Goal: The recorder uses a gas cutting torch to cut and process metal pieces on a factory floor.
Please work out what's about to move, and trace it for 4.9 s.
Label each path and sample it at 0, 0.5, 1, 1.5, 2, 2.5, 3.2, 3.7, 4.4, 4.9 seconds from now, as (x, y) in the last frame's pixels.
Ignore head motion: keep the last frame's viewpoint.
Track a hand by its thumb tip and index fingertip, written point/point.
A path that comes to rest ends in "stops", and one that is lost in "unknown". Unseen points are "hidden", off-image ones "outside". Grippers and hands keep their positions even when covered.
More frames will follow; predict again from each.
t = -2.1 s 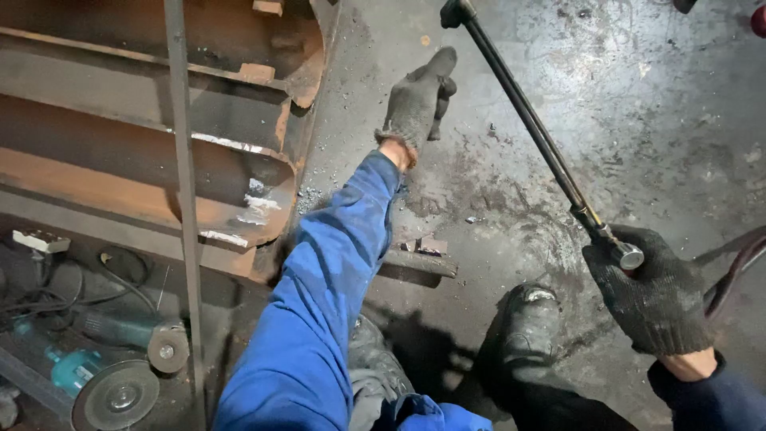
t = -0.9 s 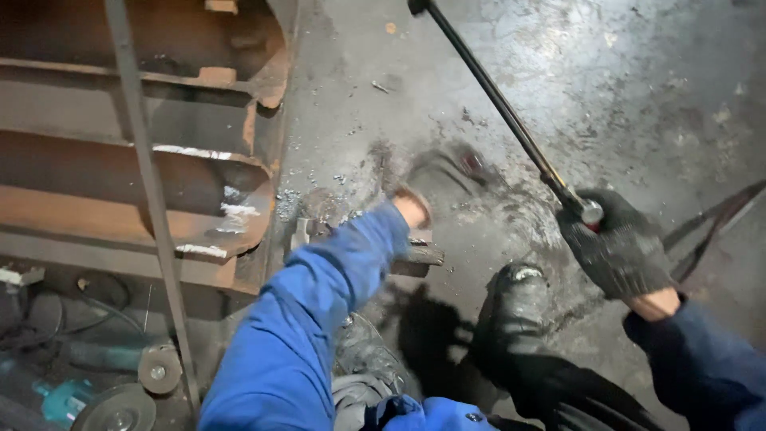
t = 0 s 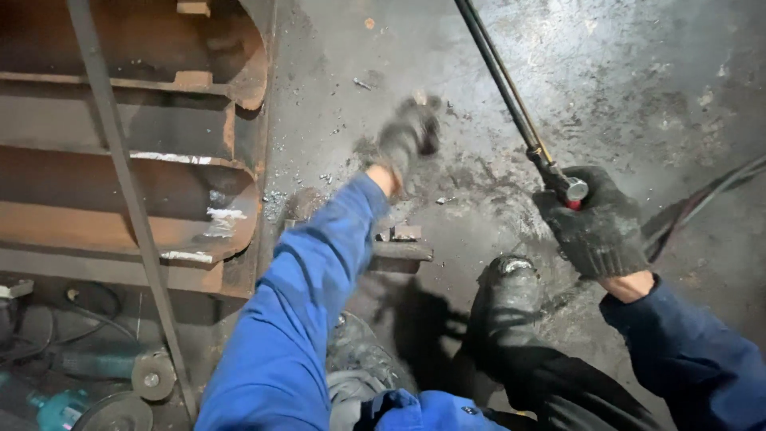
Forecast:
gas cutting torch with red handle: (548, 165) (529, 179) (492, 176) (525, 197) (522, 194) (521, 199) (505, 194) (507, 201) (513, 198) (510, 195)
small lighter: (423, 105) (447, 120) (415, 97) (388, 77) hidden hidden hidden hidden hidden hidden
left hand: (437, 111)/(444, 115) (474, 137)/(462, 120) (525, 220)/(544, 205) (393, 77)/(398, 73) (394, 100)/(399, 108) (414, 137)/(401, 145) (438, 236)/(432, 235) (341, 269)/(339, 268) (399, 293)/(389, 293) (428, 308)/(415, 310)
right hand: (537, 199)/(564, 177) (530, 210)/(549, 187) (525, 234)/(530, 212) (528, 226)/(540, 203) (526, 223)/(534, 204) (528, 223)/(533, 215) (518, 209)/(524, 215) (550, 223)/(555, 225) (566, 225)/(574, 220) (527, 221)/(538, 212)

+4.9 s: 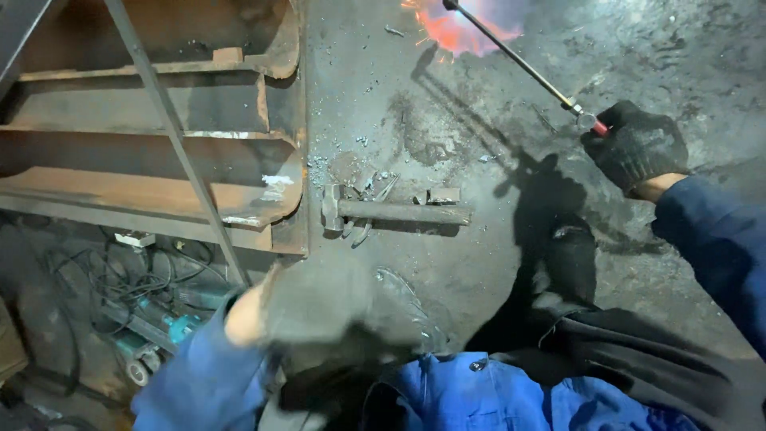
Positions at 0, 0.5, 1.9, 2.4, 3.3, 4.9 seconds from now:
gas cutting torch with red handle: (572, 107) (549, 124) (506, 131) (502, 125) (503, 114) outside
long thin steel bar: (189, 165) (189, 165) (189, 165) (189, 165) (189, 165) (248, 242)
left hand: (426, 236)/(423, 239) (529, 213)/(530, 207) (571, 216)/(572, 209) (574, 212)/(572, 209) (490, 98)/(506, 76) (251, 269)/(252, 283)
right hand: (593, 138)/(611, 124) (567, 170)/(581, 157) (504, 166)/(527, 154) (497, 164)/(522, 156) (501, 168)/(514, 155) (425, 339)/(434, 315)

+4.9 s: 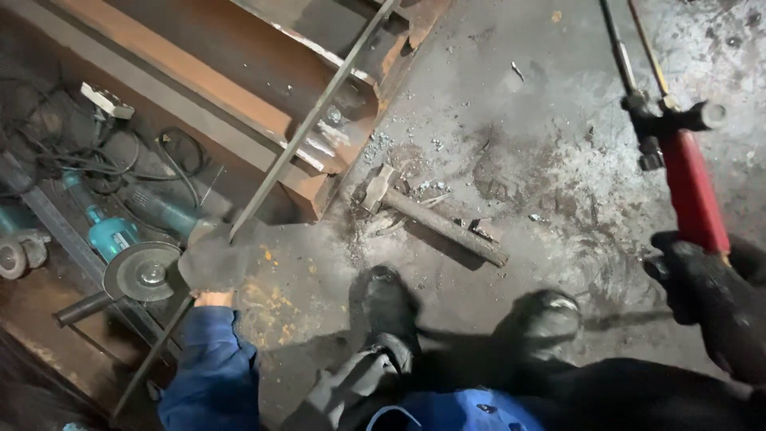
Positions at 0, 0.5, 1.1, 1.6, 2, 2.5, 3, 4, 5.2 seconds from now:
gas cutting torch with red handle: (658, 120) (605, 85) (575, 90) (573, 90) (581, 87) (574, 90) (571, 93) (578, 86) (580, 85)
long thin steel bar: (263, 192) (270, 195) (270, 201) (280, 202) (281, 204) (280, 205) (277, 205) (278, 207) (272, 215)
left hand: (250, 222)/(234, 235) (254, 237)/(233, 248) (255, 239)/(239, 248) (262, 241)/(243, 246) (267, 242)/(245, 238) (266, 239)/(248, 245) (266, 241)/(250, 244) (260, 261)/(266, 240) (268, 239)/(250, 248)
right hand: (480, 389)/(482, 368) (675, 220)/(662, 216) (602, 211)/(593, 219) (597, 204)/(589, 217) (601, 204)/(594, 219) (597, 207)/(595, 217) (595, 210)/(594, 219) (598, 204)/(595, 216) (612, 210)/(608, 205)

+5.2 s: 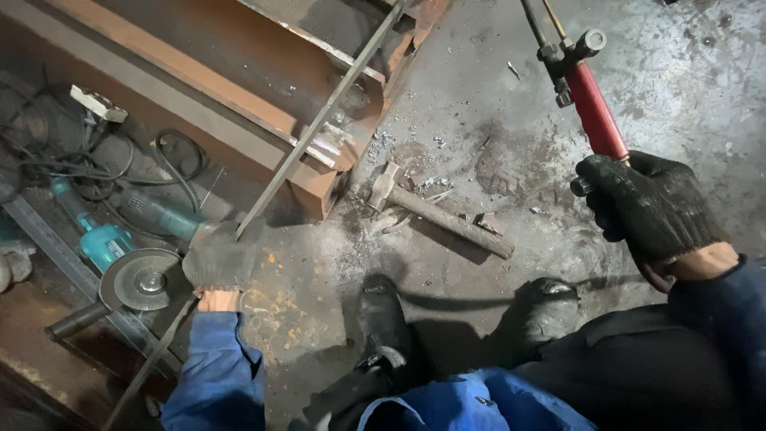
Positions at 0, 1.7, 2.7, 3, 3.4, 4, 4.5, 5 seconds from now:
gas cutting torch with red handle: (565, 57) hidden (575, 89) (579, 77) (569, 78) (569, 75) (567, 73) (563, 77)
long thin steel bar: (266, 195) (303, 176) (297, 198) (289, 196) (277, 206) stops
left hand: (260, 222)/(241, 233) (276, 260)/(262, 235) (267, 248)/(254, 245) (262, 246)/(249, 243) (266, 240)/(256, 234) (268, 236)/(248, 243) (268, 236)/(247, 241) (263, 239)/(252, 236)

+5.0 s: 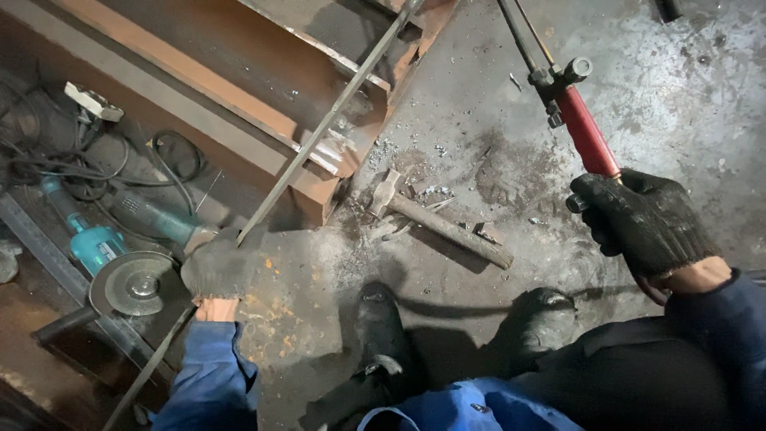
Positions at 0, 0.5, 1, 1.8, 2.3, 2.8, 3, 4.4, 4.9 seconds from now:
right hand: (584, 185)/(579, 197) (584, 184)/(583, 193) (590, 177)/(582, 188) (581, 175)/(580, 189) (589, 178)/(588, 179) (587, 175)/(587, 179) (581, 176)/(584, 188) (594, 185)/(589, 177) (585, 185)/(580, 187)

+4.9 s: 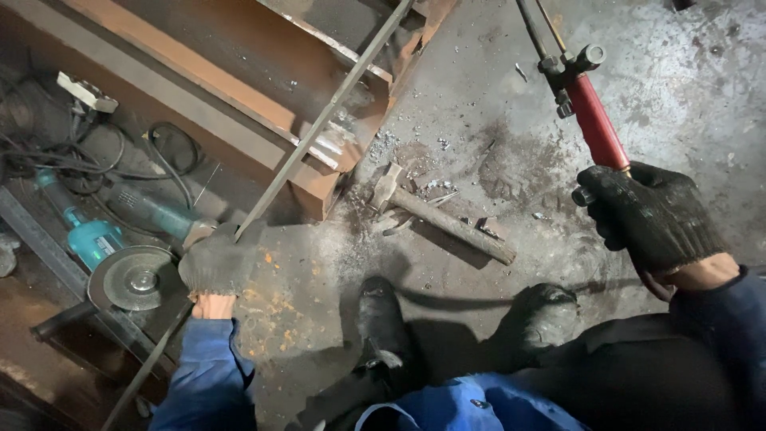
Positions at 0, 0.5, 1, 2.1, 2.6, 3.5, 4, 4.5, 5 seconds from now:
gas cutting torch with red handle: (565, 68) (571, 64) (577, 59) (573, 59) (568, 62) (600, 55) (616, 61) (600, 70) (558, 88)
long thin steel bar: (263, 204) (263, 201) (267, 198) (277, 181) (276, 181) (361, 89) (360, 95) (262, 220) (269, 201)
left hand: (257, 225)/(237, 232) (260, 228)/(237, 235) (260, 227)/(239, 233) (258, 229)/(235, 236) (261, 228)/(255, 216) (352, 134)/(332, 103) (361, 125)/(343, 114) (365, 90)/(340, 98) (364, 82)/(337, 95)
right hand: (594, 178)/(588, 180) (602, 178)/(599, 176) (598, 172)/(593, 183) (596, 168)/(590, 187) (597, 168)/(589, 181) (618, 175)/(611, 178) (627, 177)/(613, 182) (612, 175)/(597, 184) (569, 186)/(563, 197)

